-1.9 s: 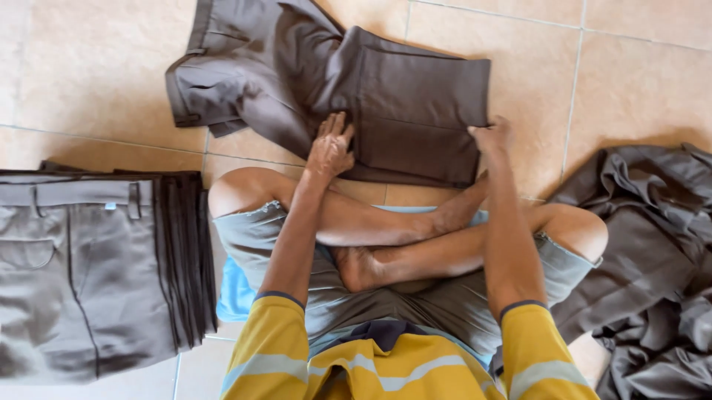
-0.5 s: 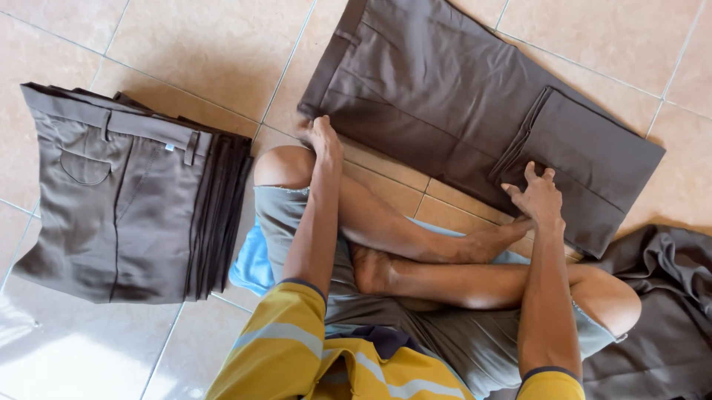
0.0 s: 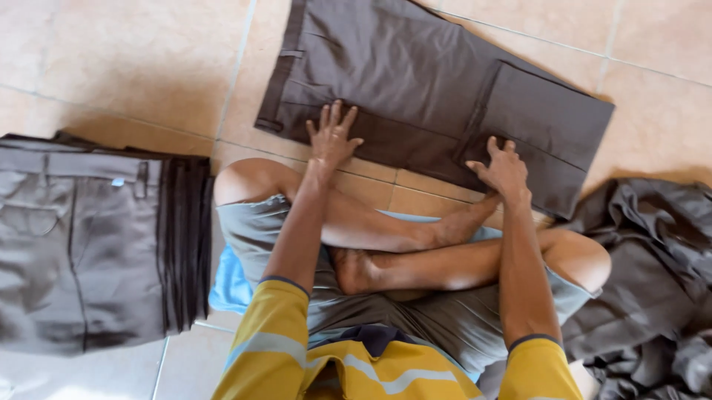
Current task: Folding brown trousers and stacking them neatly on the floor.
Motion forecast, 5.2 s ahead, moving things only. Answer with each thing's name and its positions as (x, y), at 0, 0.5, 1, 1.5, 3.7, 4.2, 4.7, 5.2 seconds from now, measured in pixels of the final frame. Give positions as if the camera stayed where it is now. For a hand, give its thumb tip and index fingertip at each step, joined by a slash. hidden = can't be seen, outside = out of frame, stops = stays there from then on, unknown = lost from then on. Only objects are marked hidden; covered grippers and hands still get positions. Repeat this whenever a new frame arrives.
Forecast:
brown trousers: (428, 102) (428, 102) (428, 102) (418, 94) (343, 70) (378, 88) stops
left hand: (361, 139)/(354, 111) (323, 134)/(325, 111) (429, 128)/(423, 122) (413, 134)/(407, 124) (407, 153)/(411, 152) (334, 109)/(311, 107) (319, 101)/(311, 105) (301, 105)/(288, 107)
right hand: (471, 166)/(492, 141) (457, 164)/(471, 139) (465, 149)/(478, 126) (534, 154)/(560, 158) (416, 114)/(428, 117) (466, 127)/(473, 130) (454, 129)/(458, 126) (437, 136)/(458, 136)

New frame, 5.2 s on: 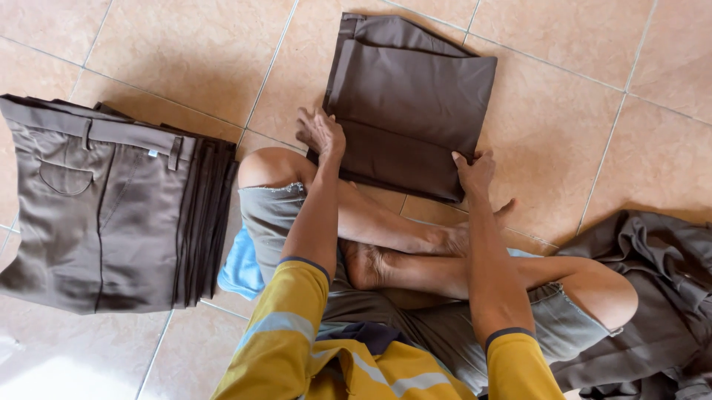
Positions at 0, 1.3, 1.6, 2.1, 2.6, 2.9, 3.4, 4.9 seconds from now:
brown trousers: (406, 108) (415, 121) (428, 124) (468, 107) (421, 110) (426, 107) (436, 109) (440, 107)
left hand: (331, 113)/(320, 114) (445, 166)/(448, 153) (460, 244)/(458, 238) (436, 181)/(437, 171) (397, 189)/(390, 181) (376, 143)/(371, 116) (365, 126)/(346, 107) (412, 136)/(382, 114)
right hand: (455, 153)/(474, 155) (464, 148)/(485, 182) (452, 132)/(464, 139) (529, 62)/(551, 40) (470, 158)/(488, 156) (471, 153)/(483, 161) (486, 173)/(490, 167) (451, 153)/(486, 145)

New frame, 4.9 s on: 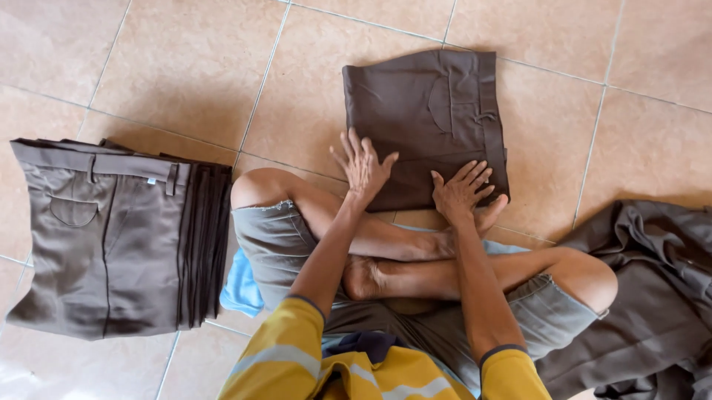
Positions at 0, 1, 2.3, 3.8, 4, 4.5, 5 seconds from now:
brown trousers: (425, 128) (419, 116) (419, 116) (425, 128) (426, 128) (398, 123) (202, 131)
left hand: (398, 161)/(366, 141) (402, 128)/(371, 99) (379, 142)/(354, 107) (354, 126)/(335, 123) (356, 133)/(335, 122) (328, 127)/(314, 115) (112, 177)/(88, 169)
right hand: (441, 173)/(476, 163) (431, 159)/(473, 147) (436, 166)/(468, 150) (470, 164)/(488, 169) (468, 167)/(492, 169) (448, 138)/(462, 131) (256, 98)/(258, 94)

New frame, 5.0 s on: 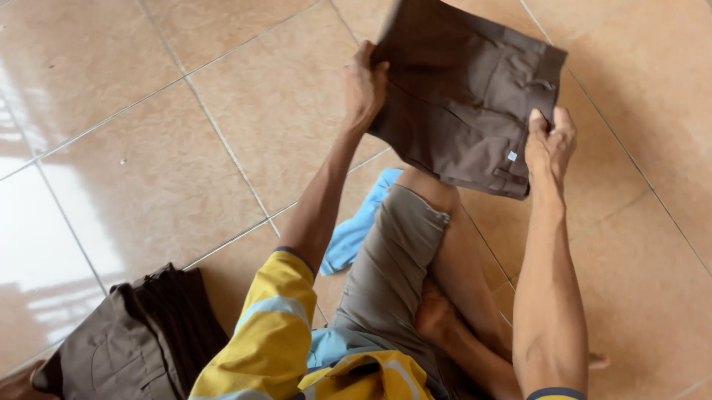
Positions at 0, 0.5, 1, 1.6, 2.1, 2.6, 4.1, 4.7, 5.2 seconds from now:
brown trousers: (462, 98) (282, 107) (278, 116) (295, 113) stops
left hand: (382, 69)/(374, 48) (250, 157)/(244, 162) (269, 178)/(238, 166) (274, 181)/(258, 164) (350, 133)/(329, 109) (576, 268)/(600, 239) outside outside outside
right hand: (539, 119)/(540, 117) (353, 98)/(360, 73) (359, 128)/(355, 92) (353, 122)/(351, 99) (452, 104)/(471, 90) (632, 380)/(667, 396) outside outside outside

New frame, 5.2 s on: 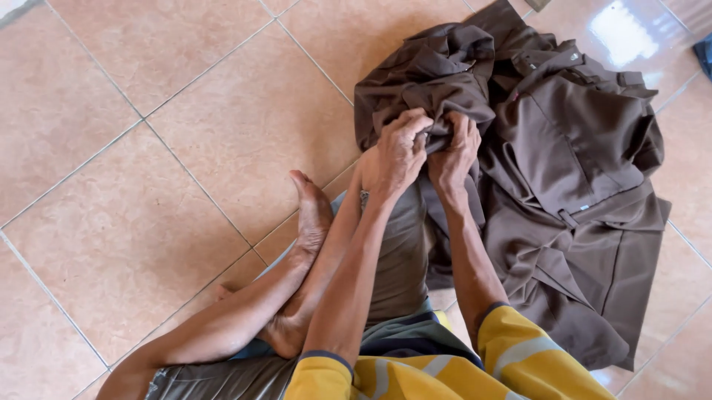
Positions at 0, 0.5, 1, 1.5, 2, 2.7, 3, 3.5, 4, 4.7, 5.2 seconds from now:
brown trousers with pink label: (423, 100) (275, 172) (191, 235) (206, 222) (114, 231) (165, 245) (180, 229) (154, 274) (200, 239) (211, 252) (205, 260)
left hand: (422, 137)/(430, 128) (197, 237)/(204, 237) (172, 292)/(144, 300) (208, 274)/(168, 273) (83, 312)/outside (241, 278)/(202, 274) (245, 239)/(214, 243) (153, 350)/(147, 333) (220, 254)/(201, 262) (214, 253)/(174, 251) (231, 282)/(220, 269)
right hand: (419, 136)/(442, 119) (207, 221)/(208, 205) (250, 266)/(206, 221) (238, 222)/(216, 204) (178, 256)/(189, 232) (235, 250)/(235, 208) (249, 218)/(242, 186) (217, 282)/(238, 262) (253, 198)/(260, 167) (235, 222)/(245, 213) (231, 223)/(239, 199)

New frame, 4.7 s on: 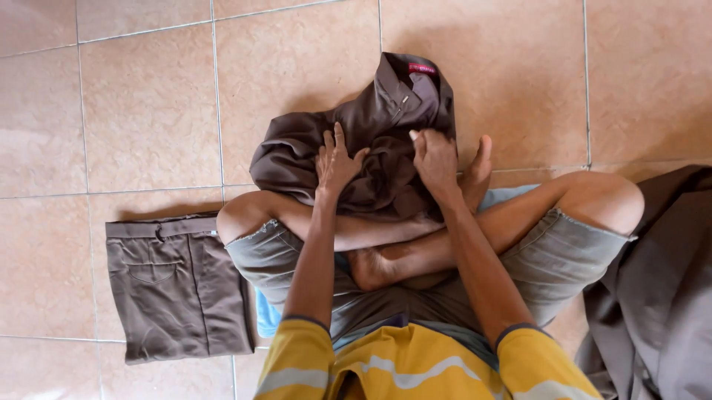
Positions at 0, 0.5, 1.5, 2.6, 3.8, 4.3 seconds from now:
brown trousers with pink label: (362, 144) (366, 150) (367, 159) (345, 153) (353, 126) (355, 159)
left hand: (367, 148)/(335, 122) (386, 187)/(381, 169) (417, 187)/(408, 133) (308, 127)/(312, 131) (367, 117)/(363, 103) (400, 132)/(410, 127)
right hand: (410, 136)/(420, 133) (412, 134)/(432, 118) (422, 174)/(428, 179) (406, 167)/(430, 171) (418, 168)/(430, 170) (427, 156)/(420, 144)

